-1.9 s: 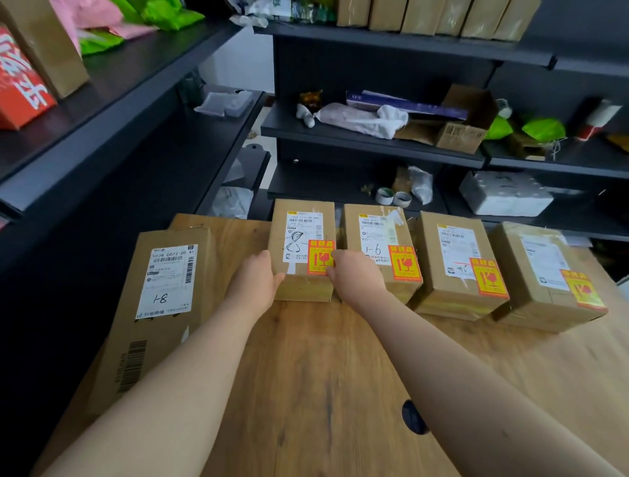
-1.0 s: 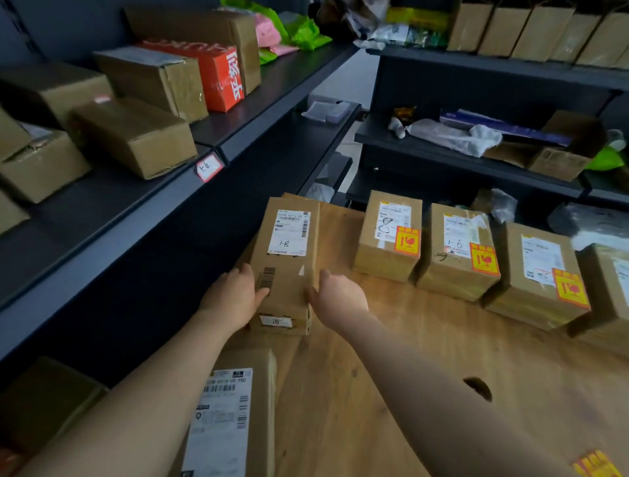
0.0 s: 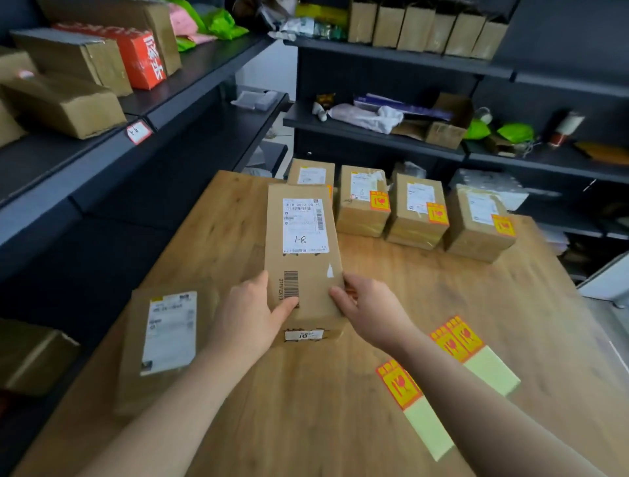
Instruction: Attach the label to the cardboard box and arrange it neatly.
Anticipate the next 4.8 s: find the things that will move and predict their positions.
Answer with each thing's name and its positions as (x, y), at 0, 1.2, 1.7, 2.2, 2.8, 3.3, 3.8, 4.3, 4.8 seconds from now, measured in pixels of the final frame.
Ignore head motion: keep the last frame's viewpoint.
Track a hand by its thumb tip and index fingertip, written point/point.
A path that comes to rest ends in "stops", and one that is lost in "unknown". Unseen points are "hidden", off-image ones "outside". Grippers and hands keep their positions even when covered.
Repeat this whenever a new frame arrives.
long cardboard box with barcode: (304, 258) (327, 354) (319, 353) stops
yellow sticker backing sheet: (450, 382) (450, 382) (450, 382) (444, 384) (433, 419) stops
red and yellow fragile sticker: (465, 333) (465, 333) (465, 333) (465, 333) (465, 333) (465, 333) (465, 333) (461, 375) (462, 377)
left hand: (299, 291)/(283, 277) (327, 402)/(302, 363) (453, 397)/(436, 365) (457, 384)/(437, 347) (463, 402)/(442, 362) (461, 406)/(441, 366) stops
right hand: (331, 285)/(335, 293) (372, 395)/(376, 371) (478, 384)/(468, 363) (486, 368)/(473, 342) (480, 369)/(467, 361) (479, 388)/(472, 383) (489, 392)/(481, 389) (471, 405)/(471, 402) (474, 404)/(471, 398)

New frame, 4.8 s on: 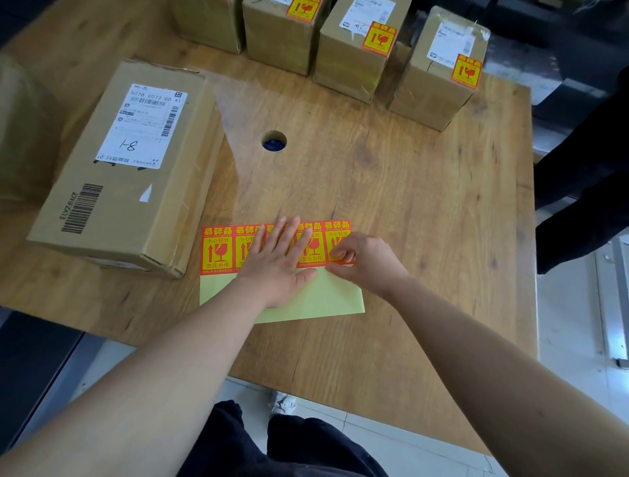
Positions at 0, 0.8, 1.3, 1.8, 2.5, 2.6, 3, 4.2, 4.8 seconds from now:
red and yellow fragile sticker: (338, 241) (338, 241) (338, 241) (354, 228) (358, 196) (336, 207) (278, 196) (150, 203) (155, 173)
left hand: (315, 265)/(308, 223) (316, 264)/(308, 223) (316, 264)/(308, 223) (315, 264)/(308, 223) (320, 237)/(311, 227) (317, 205)/(318, 232) (267, 200)/(262, 216) (119, 202)/(106, 186) (125, 165)/(106, 166)
right hand: (329, 264)/(332, 259) (327, 260)/(329, 260) (329, 264)/(334, 261) (385, 223)/(381, 226) (383, 204)/(386, 208) (360, 216)/(364, 219) (304, 226)/(306, 216) (158, 206)/(165, 227) (170, 171)/(178, 189)

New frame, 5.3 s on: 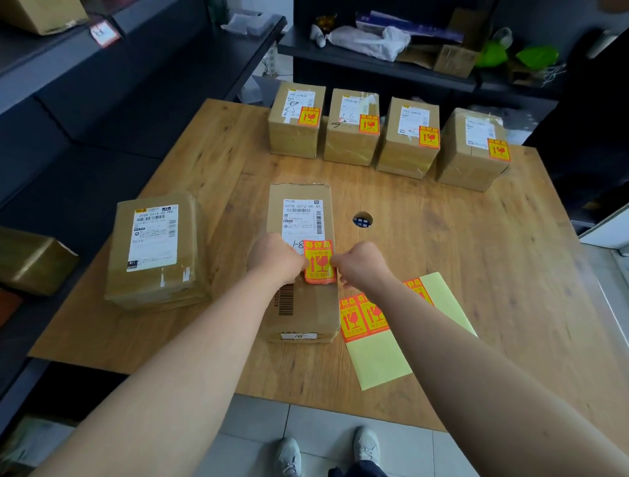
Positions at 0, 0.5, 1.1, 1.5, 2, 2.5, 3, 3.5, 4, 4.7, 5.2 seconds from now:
long cardboard box with barcode: (301, 260) (301, 260) (301, 260) (301, 260) (301, 260) (302, 266) (267, 172) (233, 101) (241, 115) (241, 122) (241, 122)
red and yellow fragile sticker: (318, 262) (319, 262) (319, 261) (319, 259) (320, 258) (253, 109) stops
left hand: (306, 263)/(299, 257) (303, 265)/(297, 256) (313, 266)/(312, 240) (310, 272)/(306, 234) (311, 271)/(313, 240) (287, 291)/(271, 275) (256, 196)/(243, 189) (221, 107)/(215, 103) (229, 120)/(225, 117) (221, 108)/(216, 109) (153, 219)/(143, 206)
right hand: (330, 257)/(337, 268) (329, 257)/(339, 268) (327, 261)/(327, 239) (329, 261)/(332, 233) (329, 264)/(328, 240) (330, 283)/(329, 290) (295, 177)/(291, 187) (253, 102)/(256, 120) (256, 118)/(260, 132) (258, 109)/(265, 116) (211, 198)/(219, 197)

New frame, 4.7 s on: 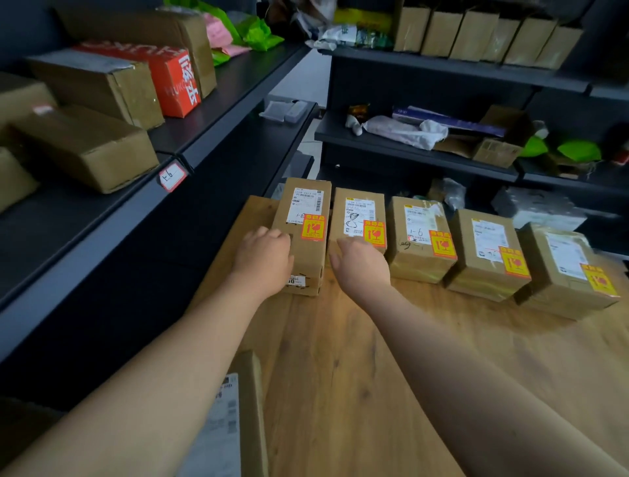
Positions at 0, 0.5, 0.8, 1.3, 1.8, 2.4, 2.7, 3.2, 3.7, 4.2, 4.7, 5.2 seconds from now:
wide taped cardboard box: (226, 425) (226, 425) (218, 433) (313, 476) outside outside stops
left hand: (294, 250)/(286, 247) (218, 435)/(202, 406) outside outside outside outside outside outside stops
right hand: (335, 248)/(340, 252) (295, 398)/(298, 383) (254, 474)/(266, 464) outside outside outside outside outside outside outside outside outside

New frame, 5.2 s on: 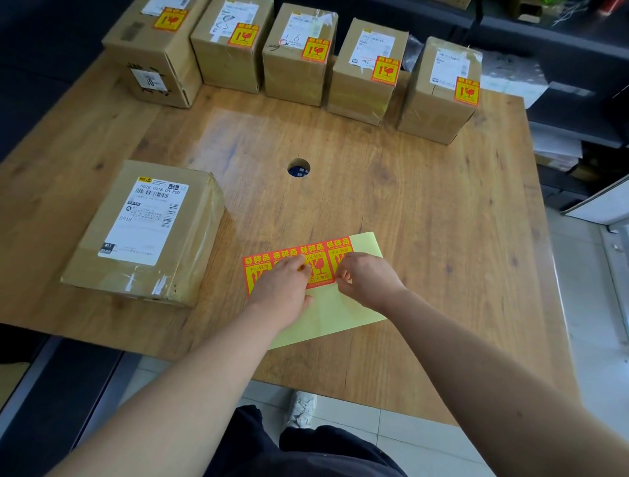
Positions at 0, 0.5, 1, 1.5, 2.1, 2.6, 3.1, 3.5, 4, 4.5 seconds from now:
red and yellow fragile sticker: (340, 255) (340, 255) (340, 255) (339, 254) (340, 255) (340, 254) (340, 253) (339, 256) (344, 267) (351, 258)
left hand: (313, 293)/(309, 259) (313, 292)/(310, 259) (313, 293)/(309, 259) (313, 293)/(309, 259) (313, 293)/(309, 259) (313, 291)/(313, 264) (336, 261)/(329, 268) (331, 263)/(331, 267) (333, 261)/(332, 262) (323, 268)/(321, 249)
right hand: (337, 273)/(337, 274) (334, 278)/(338, 272) (338, 274)/(341, 275) (336, 265)/(342, 271) (338, 274)/(343, 278) (342, 275)/(344, 280) (341, 275)/(343, 283) (349, 260)/(343, 262) (332, 250)/(340, 256) (366, 254)/(366, 259)

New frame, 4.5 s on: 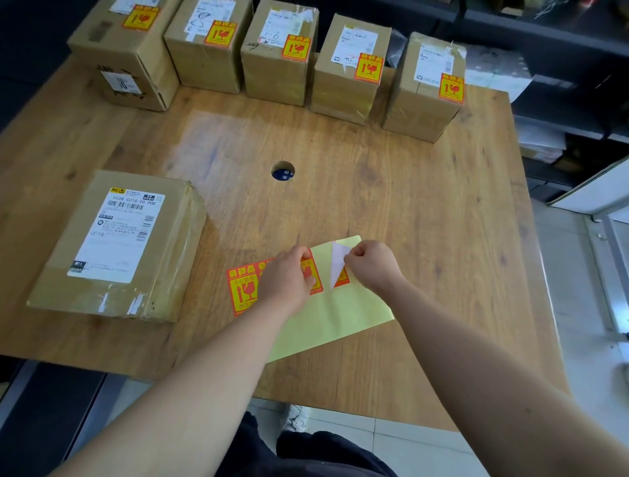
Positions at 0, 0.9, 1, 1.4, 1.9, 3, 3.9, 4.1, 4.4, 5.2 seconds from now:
red and yellow fragile sticker: (339, 264) (344, 267) (322, 256) (256, 246) (139, 278) (139, 277) (142, 277) (140, 277) (143, 279) (137, 280)
left hand: (311, 275)/(308, 254) (323, 273)/(324, 279) (304, 266)/(305, 271) (239, 262)/(234, 269) (108, 288)/(94, 278) (110, 279)/(96, 273) (116, 291)/(130, 263) (113, 285)/(129, 247) (117, 283)/(127, 234) (80, 275)/(81, 263)
right hand: (355, 259)/(354, 264) (345, 253)/(349, 270) (338, 241)/(343, 267) (273, 268)/(277, 285) (146, 306)/(155, 321) (147, 293)/(159, 311) (132, 292)/(148, 262) (134, 286)/(147, 251) (140, 288)/(147, 242) (136, 279)/(153, 286)

